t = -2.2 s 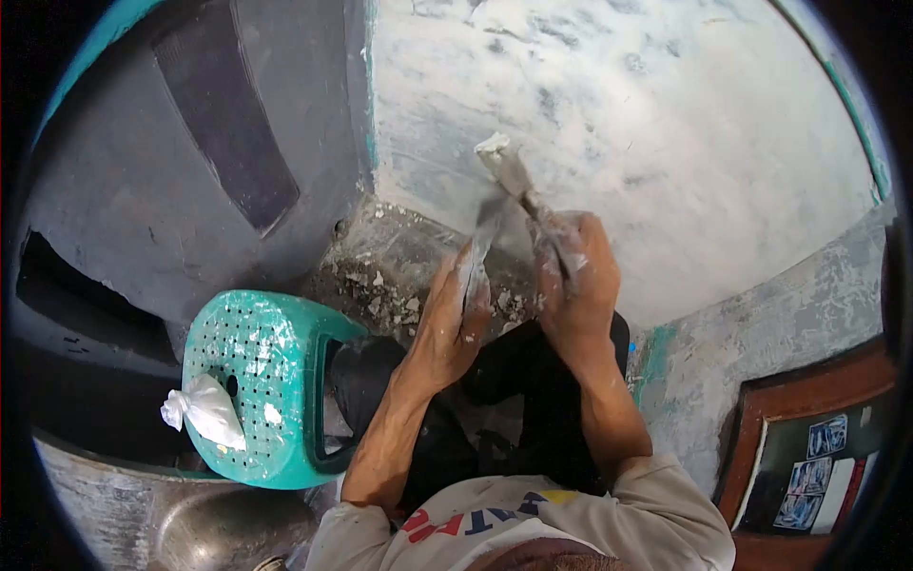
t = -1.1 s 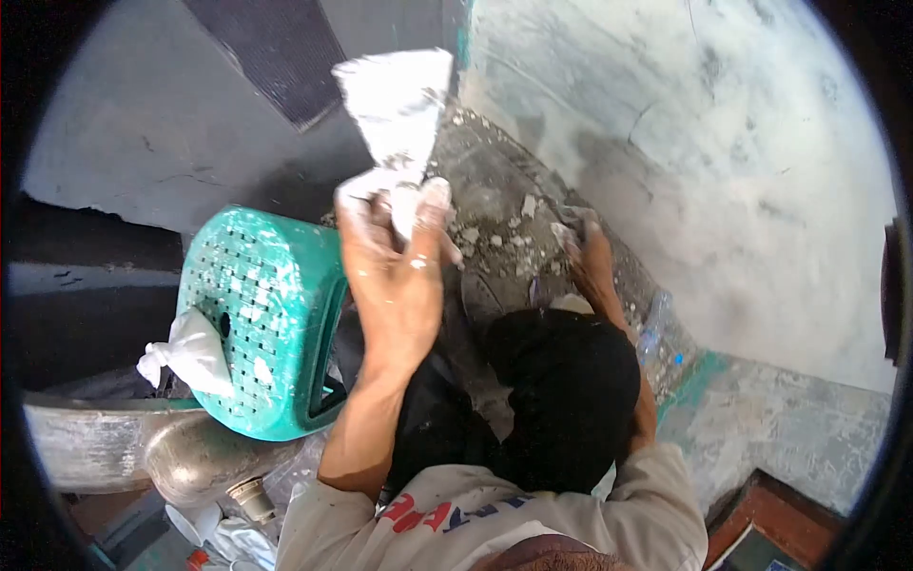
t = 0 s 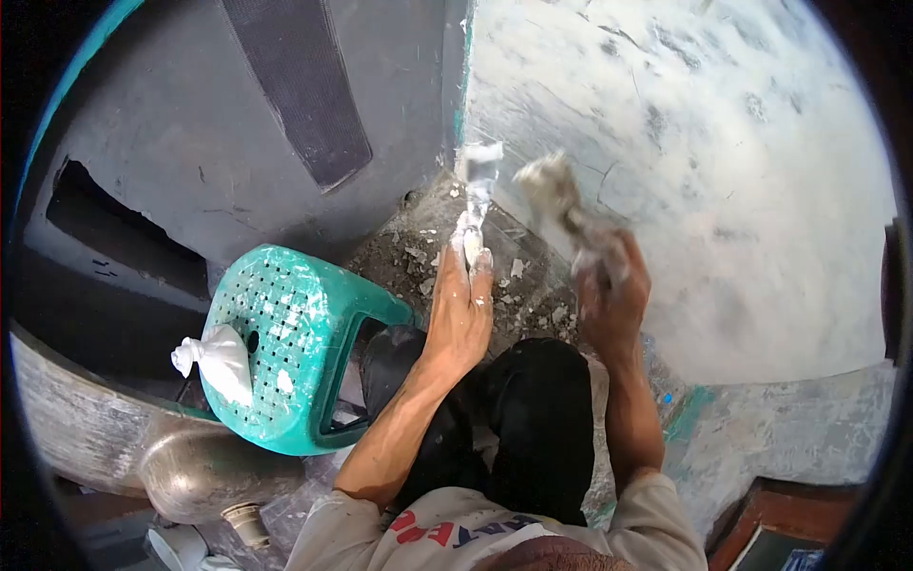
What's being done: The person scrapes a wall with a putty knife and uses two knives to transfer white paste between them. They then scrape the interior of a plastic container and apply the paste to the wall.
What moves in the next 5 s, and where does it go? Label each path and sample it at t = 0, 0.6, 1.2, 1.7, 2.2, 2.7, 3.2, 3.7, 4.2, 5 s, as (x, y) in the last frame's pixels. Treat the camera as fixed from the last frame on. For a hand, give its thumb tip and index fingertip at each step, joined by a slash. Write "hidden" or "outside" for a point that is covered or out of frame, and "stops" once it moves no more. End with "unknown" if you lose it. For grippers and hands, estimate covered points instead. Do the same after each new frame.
silver putty knife with grey handle: (476, 204) (474, 211) (476, 223) (494, 229) (490, 250) (468, 217) (488, 214) stops
rusty putty knife with wooden handle: (564, 207) (524, 240) (528, 220) (557, 183) (520, 226) (555, 242) (537, 246) (545, 248) (545, 244) (582, 214)
left hand: (485, 255)/(471, 228) (476, 250)/(492, 241) (479, 258)/(494, 260) (484, 262)/(498, 259) (469, 253)/(501, 252) (462, 244)/(479, 245) (490, 260)/(493, 242) (493, 260)/(486, 232) (506, 272)/(488, 237) (505, 270)/(484, 230)
right hand: (576, 257)/(575, 228) (556, 292)/(551, 251) (550, 285)/(552, 239) (584, 251)/(578, 213) (551, 285)/(546, 243) (575, 298)/(570, 259) (570, 307)/(560, 261) (568, 314)/(565, 262) (568, 306)/(560, 265) (606, 277)/(604, 222)

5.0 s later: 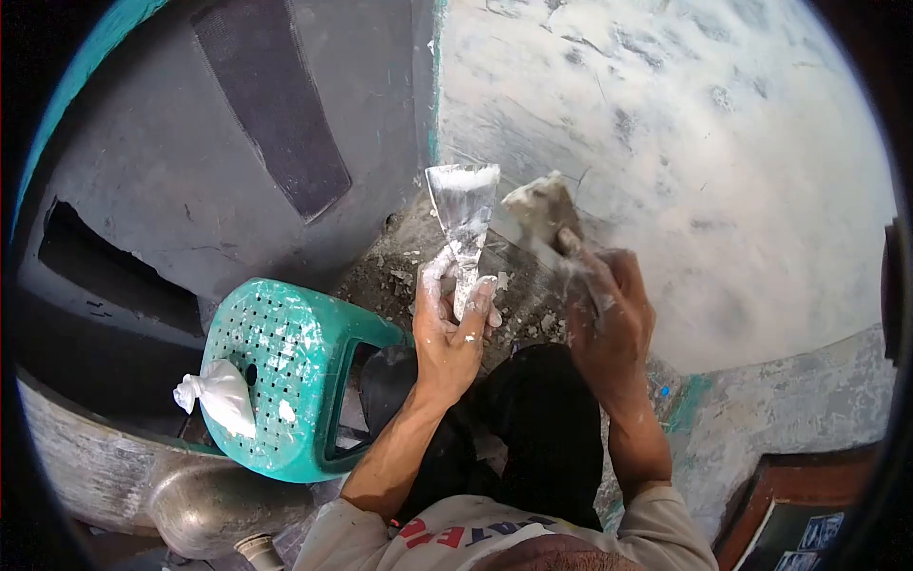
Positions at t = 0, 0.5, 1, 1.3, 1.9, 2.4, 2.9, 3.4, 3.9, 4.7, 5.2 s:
silver putty knife with grey handle: (465, 236) (479, 249) (456, 243) (300, 368) (290, 378) (290, 378) (288, 376) (283, 364) (290, 380) stops
rusty putty knife with wooden handle: (556, 226) (576, 224) (614, 240) (401, 320) (311, 335) (308, 344) (307, 308) (346, 280) (338, 333) (300, 342) (302, 341)
left hand: (489, 286)/(465, 249) (482, 290)/(468, 256) (452, 301)/(431, 263) (310, 403)/(288, 374) (296, 428)/(279, 386) (301, 431)/(278, 386) (295, 419)/(270, 388) (296, 404)/(264, 382) (298, 434)/(276, 396) stops
right hand: (585, 282)/(578, 231) (607, 285)/(593, 235) (632, 278)/(627, 252) (461, 337)/(421, 315) (341, 345)/(325, 339) (332, 349)/(315, 342) (332, 328)/(322, 307) (381, 293)/(374, 268) (378, 337)/(347, 332) (334, 348)/(317, 340) (325, 347)/(309, 339)

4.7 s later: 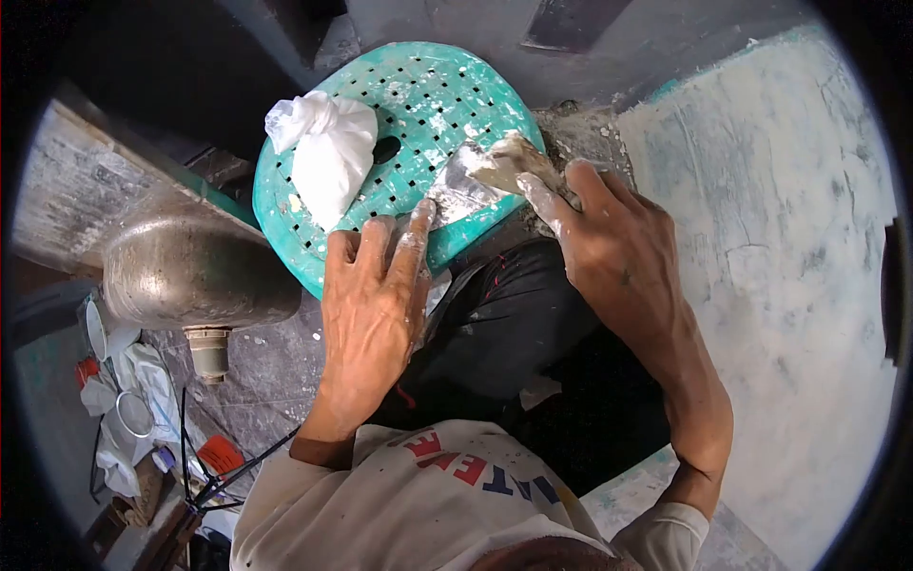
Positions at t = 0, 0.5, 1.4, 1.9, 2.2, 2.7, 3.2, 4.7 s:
silver putty knife with grey handle: (448, 200) (447, 202) (427, 200) (441, 180) (450, 191) (483, 177) (586, 210) (610, 166)
rusty putty knife with wooden handle: (531, 174) (528, 173) (517, 203) (548, 150) (643, 116) (674, 128) (683, 185) (781, 164)
left hand: (415, 278)/(424, 208) (416, 277)/(424, 207) (415, 255)/(384, 221) (421, 252)/(394, 231) (439, 250)/(405, 233) (470, 238)/(441, 217) (558, 240)/(567, 249) (601, 230)/(594, 198)
right hand: (575, 221)/(558, 192) (557, 207)/(540, 180) (564, 270)/(552, 218) (579, 214)/(578, 179) (653, 175)/(654, 148) (662, 201)/(663, 175) (726, 237)/(702, 206) (768, 228)/(773, 194)

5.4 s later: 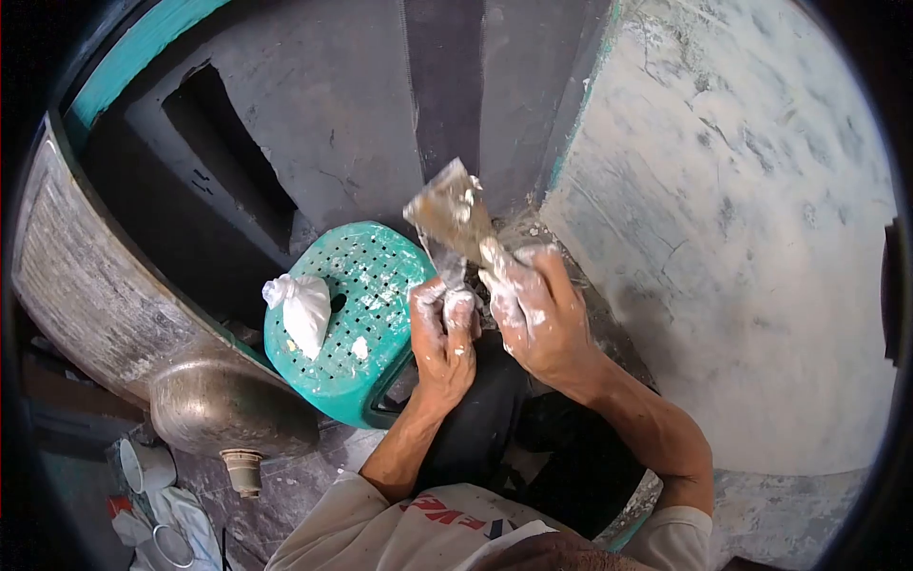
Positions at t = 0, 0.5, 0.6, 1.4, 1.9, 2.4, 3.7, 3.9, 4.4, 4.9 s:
silver putty knife with grey handle: (449, 268) (457, 265) (474, 256) (443, 255) (427, 240) (429, 238) (437, 282) (462, 279) (511, 293) (514, 326)
rusty putty knife with wooden handle: (468, 233) (572, 207) (566, 195) (477, 247) (499, 242) (527, 243) (550, 313) (564, 312) (579, 313) (598, 324)
left hand: (458, 301)/(450, 281) (446, 291)/(452, 287) (469, 292)/(469, 282) (452, 285)/(446, 271) (413, 282)/(402, 259) (406, 291)/(404, 262) (436, 306)/(440, 292) (458, 297)/(466, 296) (492, 304)/(530, 301) (499, 333)/(523, 328)
right hand: (498, 291)/(499, 245) (603, 221)/(576, 230) (590, 214)/(572, 221) (523, 290)/(512, 273) (530, 280)/(523, 257) (558, 297)/(558, 271) (545, 312)/(550, 310) (561, 318)/(563, 313) (617, 342)/(618, 316) (647, 340)/(638, 313)

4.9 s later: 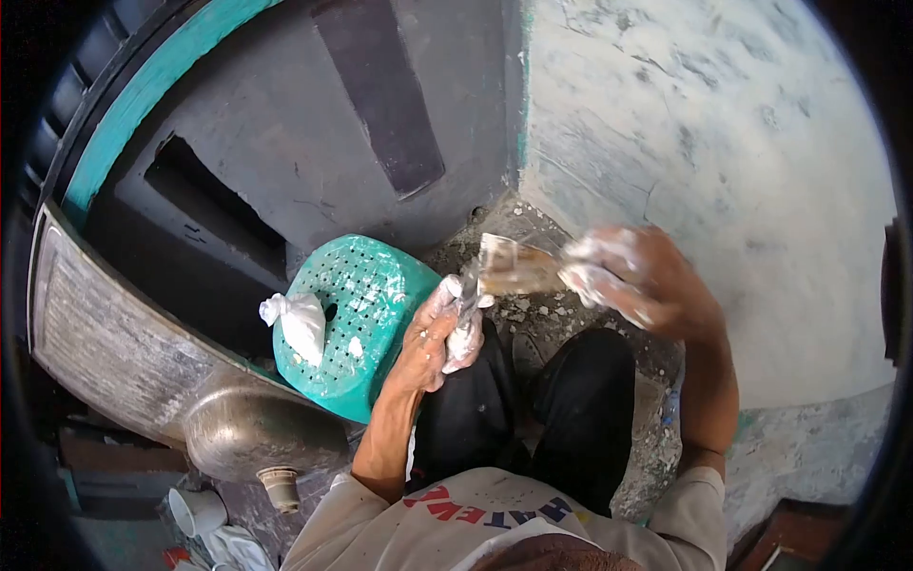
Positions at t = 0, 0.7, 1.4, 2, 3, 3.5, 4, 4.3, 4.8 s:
silver putty knife with grey handle: (468, 293) (464, 263) (470, 284) (504, 282) (395, 290) (391, 286) (373, 279) (372, 281) (357, 282)
rusty putty knife with wooden handle: (536, 271) (504, 281) (547, 254) (464, 283) (348, 307) (351, 321) stops
left hand: (452, 301)/(479, 293) (456, 283)/(482, 272) (458, 304)/(486, 322) (484, 306)/(502, 287) (354, 334)/(333, 325) (352, 345)/(341, 332) (359, 350)/(345, 329) stops
right hand: (590, 276)/(577, 253) (544, 329)/(534, 303) (563, 304)/(571, 265) (543, 329)/(543, 288) (424, 306)/(409, 287) (409, 293)/(408, 286) (403, 285)/(390, 277) (399, 284)/(389, 278) (386, 286)/(378, 279)

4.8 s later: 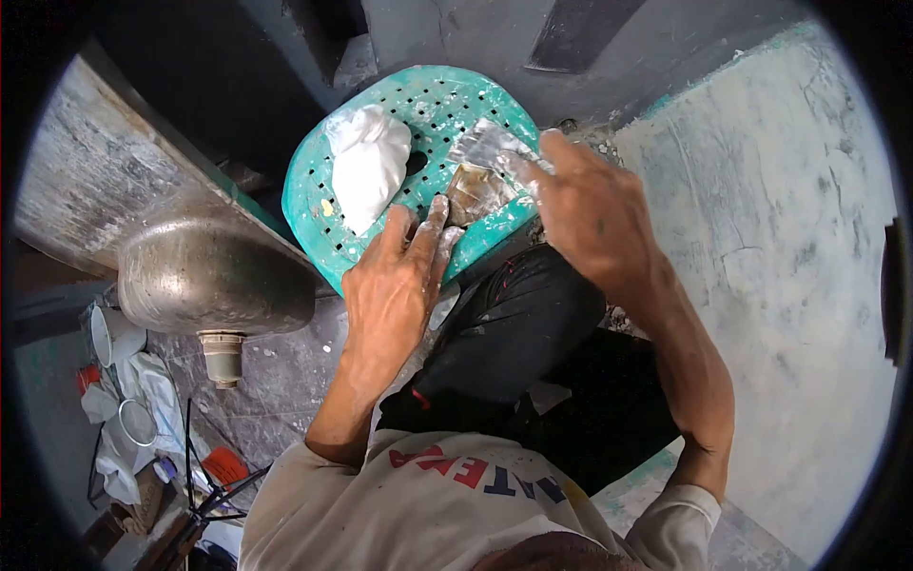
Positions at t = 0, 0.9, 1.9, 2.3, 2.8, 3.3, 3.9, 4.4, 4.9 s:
silver putty knife with grey handle: (508, 157) (625, 206) (552, 185) (601, 192) (555, 193) (528, 175) (496, 167) (662, 235) (657, 274)
rusty putty knife with wooden handle: (464, 204) (464, 205) (471, 196) (456, 199) (454, 202) (456, 201) (450, 209) (460, 206) (551, 209)
left hand: (448, 245)/(439, 205) (449, 241)/(432, 228) (460, 239)/(448, 193) (445, 240)/(431, 199) (443, 243)/(436, 203) (445, 245)/(438, 202) (444, 248)/(419, 231) (446, 244)/(422, 230) (527, 249)/(525, 240)
right hand: (555, 193)/(544, 174) (668, 244)/(662, 209) (605, 247)/(589, 201) (641, 252)/(633, 207) (598, 242)/(588, 216) (564, 208)/(557, 191) (546, 205)/(537, 184) (668, 233)/(666, 218) (696, 321)/(693, 280)

